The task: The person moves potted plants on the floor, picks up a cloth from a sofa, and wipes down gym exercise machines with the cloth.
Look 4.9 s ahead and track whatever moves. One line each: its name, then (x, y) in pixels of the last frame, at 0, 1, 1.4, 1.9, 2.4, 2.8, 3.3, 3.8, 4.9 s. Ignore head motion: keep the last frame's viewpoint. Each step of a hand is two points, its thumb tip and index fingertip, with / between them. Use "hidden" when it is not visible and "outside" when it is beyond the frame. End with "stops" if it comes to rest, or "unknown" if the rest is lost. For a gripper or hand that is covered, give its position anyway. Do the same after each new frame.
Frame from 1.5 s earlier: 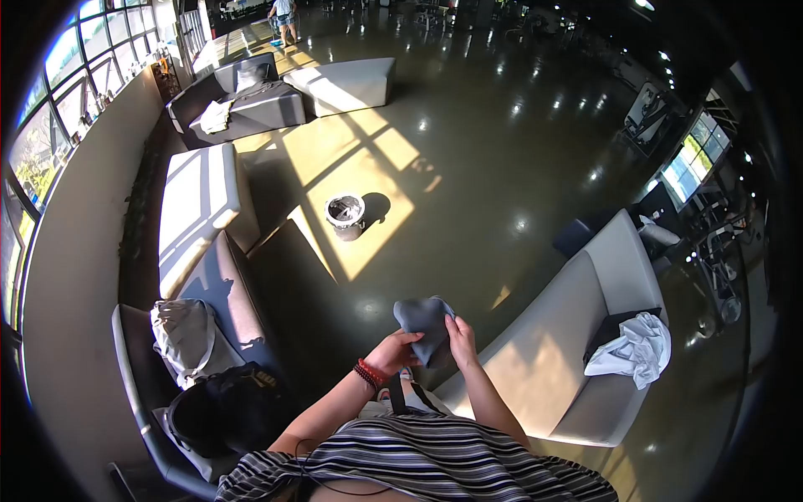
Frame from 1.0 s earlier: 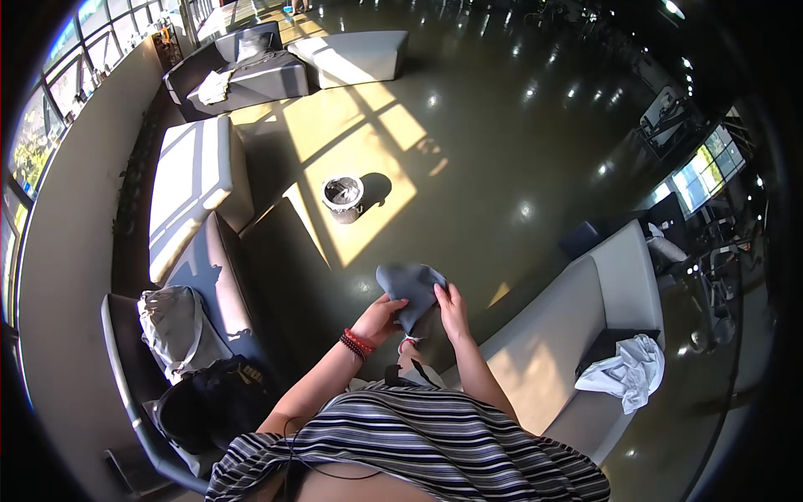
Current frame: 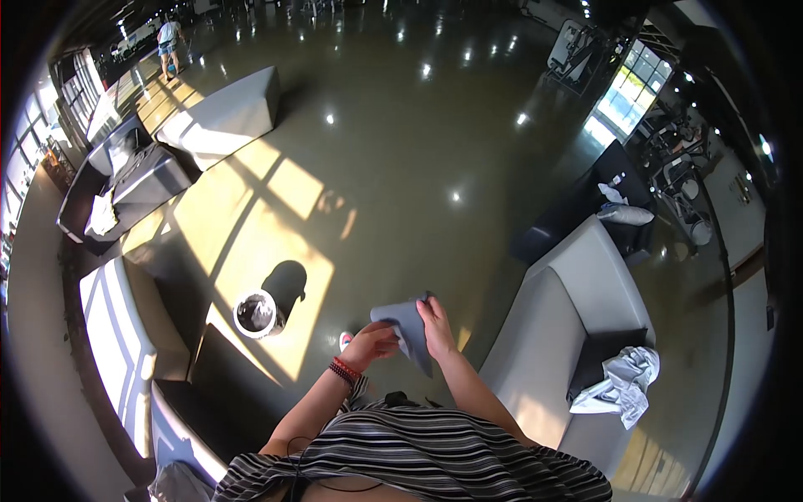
gray cloth: (408, 328) (383, 144) (414, 111) (432, 91) (443, 68) (446, 56) (456, 50) (463, 34) (459, 25)
left hand: (389, 330)/(394, 328) (386, 135)/(389, 138) (407, 87)/(409, 90) (411, 75)/(413, 79) (426, 58)/(428, 62) (431, 47)/(431, 49) (439, 43)/(442, 47) (450, 27)/(452, 31) (446, 18)/(449, 21)
right hand: (420, 302)/(417, 306) (391, 138)/(389, 136) (428, 132)/(426, 132) (461, 98)/(458, 101) (466, 67)/(465, 71) (463, 58)/(462, 61) (473, 45)/(470, 49) (479, 35)/(477, 38) (469, 24)/(467, 27)

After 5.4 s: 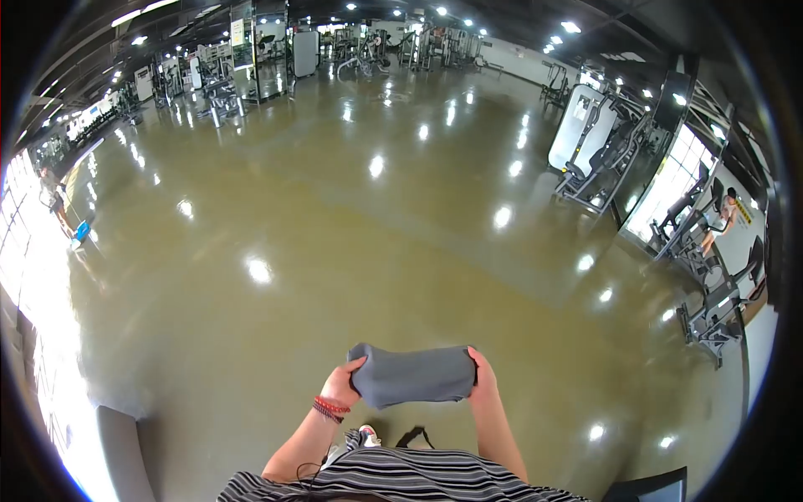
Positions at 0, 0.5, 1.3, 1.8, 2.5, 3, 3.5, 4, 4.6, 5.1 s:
gray cloth: (413, 375) (345, 300) (335, 200) (335, 151) (330, 123) (322, 118) (309, 99) (303, 98) (313, 91) (312, 83)
left hand: (362, 358)/(373, 356) (299, 297)/(310, 293) (303, 195)/(307, 195) (312, 140)/(317, 141) (311, 117)/(313, 118) (305, 112)/(307, 113) (294, 96)/(297, 97) (290, 94)/(291, 95) (303, 91)/(304, 92) (303, 84)/(304, 85)
right hand: (473, 349)/(462, 350) (389, 268)/(380, 275) (371, 186)/(363, 189) (368, 146)/(362, 148) (352, 119)/(347, 120) (341, 115)/(337, 116) (326, 95)/(323, 97) (315, 96)/(314, 100) (325, 86)/(324, 88) (324, 77)/(323, 79)

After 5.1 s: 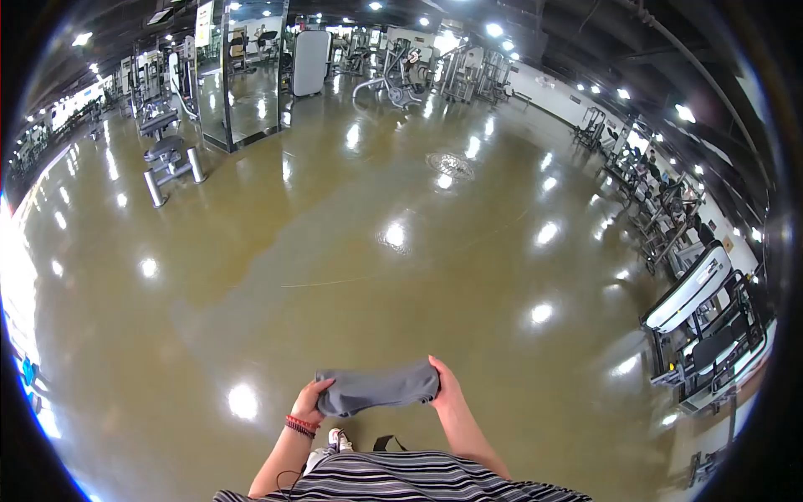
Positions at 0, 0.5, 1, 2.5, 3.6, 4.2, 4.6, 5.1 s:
gray cloth: (376, 388) (323, 323) (304, 222) (316, 128) (334, 104) (343, 93) (346, 92) (353, 83)
left hand: (330, 380)/(337, 377) (281, 317)/(288, 317) (271, 224)/(277, 224) (298, 121)/(300, 122) (323, 99)/(325, 101) (330, 90)/(332, 92) (335, 88)/(337, 90) (346, 78)/(348, 79)
right hand: (431, 358)/(425, 360) (367, 295)/(361, 300) (336, 201)/(330, 206) (335, 126)/(333, 130) (350, 105)/(348, 107) (357, 91)/(355, 94) (359, 91)/(357, 93) (366, 84)/(364, 84)

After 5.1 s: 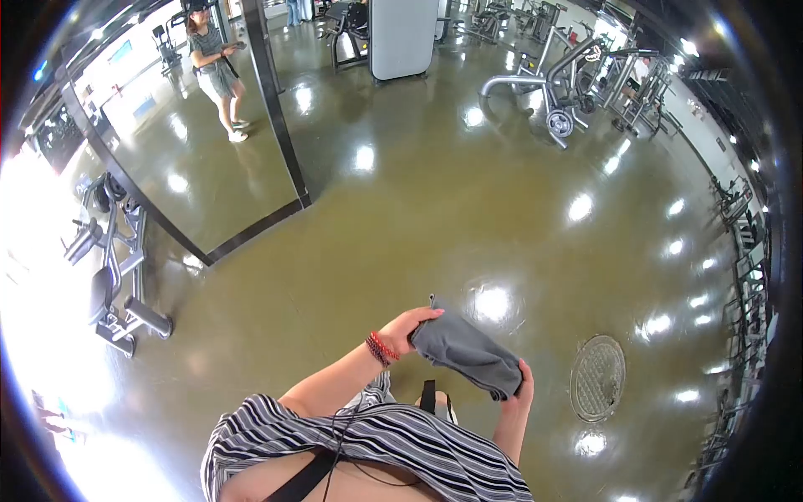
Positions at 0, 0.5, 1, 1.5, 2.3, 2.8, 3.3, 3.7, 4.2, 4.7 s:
gray cloth: (464, 351) (519, 242) (547, 189) (559, 138) (545, 88) (540, 76) (543, 63) (553, 59) (562, 55) (582, 30)
left hand: (438, 310)/(444, 316) (484, 211)/(489, 214) (521, 166)/(523, 170) (538, 118)/(541, 121) (526, 76)/(527, 79) (523, 64)/(525, 66) (529, 53)/(530, 55) (541, 49)/(542, 52) (552, 46)/(553, 48) (574, 21)/(576, 22)
right hand: (523, 360)/(514, 354) (561, 245)/(554, 245) (575, 196)/(570, 197) (583, 150)/(578, 151) (560, 91)/(557, 94) (554, 82)/(552, 83) (557, 69)/(556, 70) (566, 64)/(565, 65) (575, 61)/(574, 62) (594, 34)/(595, 34)

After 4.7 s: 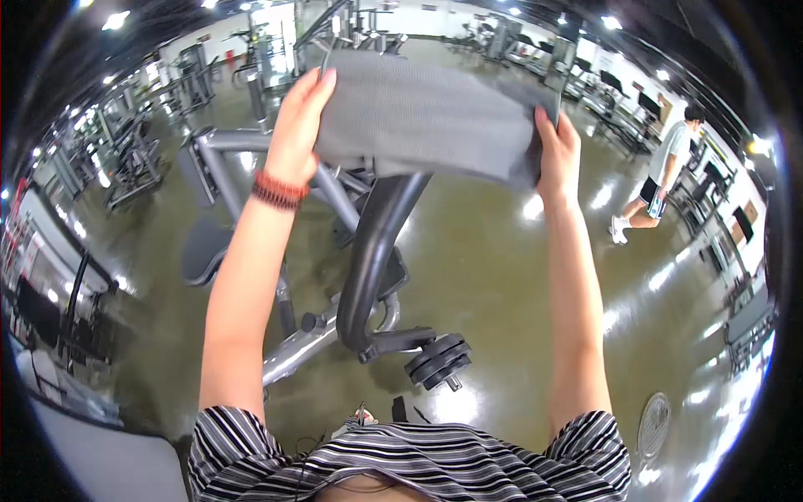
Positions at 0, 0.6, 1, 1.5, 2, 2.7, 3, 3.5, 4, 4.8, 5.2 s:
gray cloth: (433, 119) (426, 108) (436, 111) (417, 123) (396, 172) (380, 202) (379, 200) (378, 152) (388, 163) (367, 143) (355, 116)
left hand: (331, 74)/(346, 73) (423, 116)/(406, 92) (416, 103)/(408, 94) (416, 173)/(402, 140) (382, 204)/(380, 167) (363, 218)/(361, 190) (354, 219)/(357, 199) (380, 172)/(383, 150) (375, 139)/(374, 141) (360, 132)/(358, 127) (345, 106)/(341, 98)
right hand: (539, 110)/(531, 105) (437, 84)/(436, 89) (430, 87)/(420, 87) (423, 142)/(425, 110) (408, 184)/(437, 168) (364, 208)/(422, 195) (361, 209)/(404, 191) (362, 176)/(369, 142) (395, 114)/(396, 104) (398, 114)/(398, 109) (399, 114)/(399, 111)

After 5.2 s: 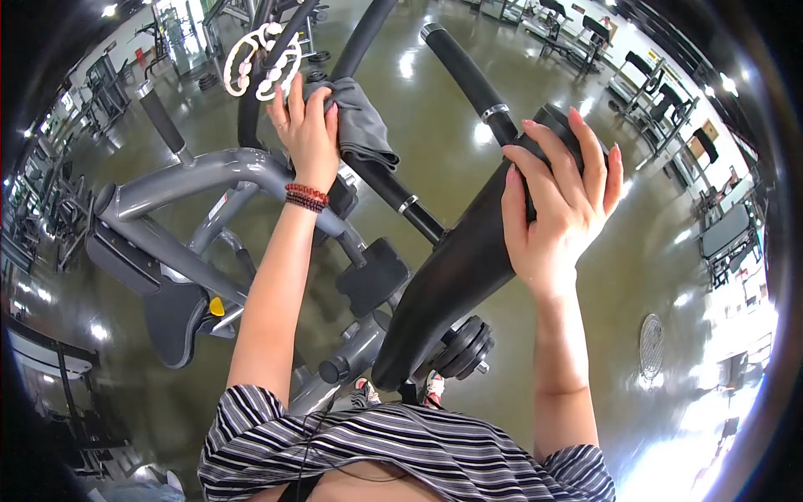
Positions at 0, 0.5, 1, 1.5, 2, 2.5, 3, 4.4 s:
gray cloth: (355, 122) (361, 110) (365, 113) (378, 72) (354, 104) (462, 278) (457, 315) (443, 313)
left hand: (331, 105)/(320, 92) (361, 114)/(314, 82) (358, 80)/(337, 38) (374, 48)/(333, 14) (345, 87)/(325, 98) (472, 253)/(451, 194) (476, 316)/(427, 281) (457, 305)/(435, 294)
right hand: (525, 170)/(521, 159) (525, 169)/(521, 154) (526, 174)/(523, 156) (526, 170)/(522, 158) (528, 171)/(516, 153) (532, 171)/(535, 153) (471, 331)/(494, 293) (456, 304)/(503, 254)

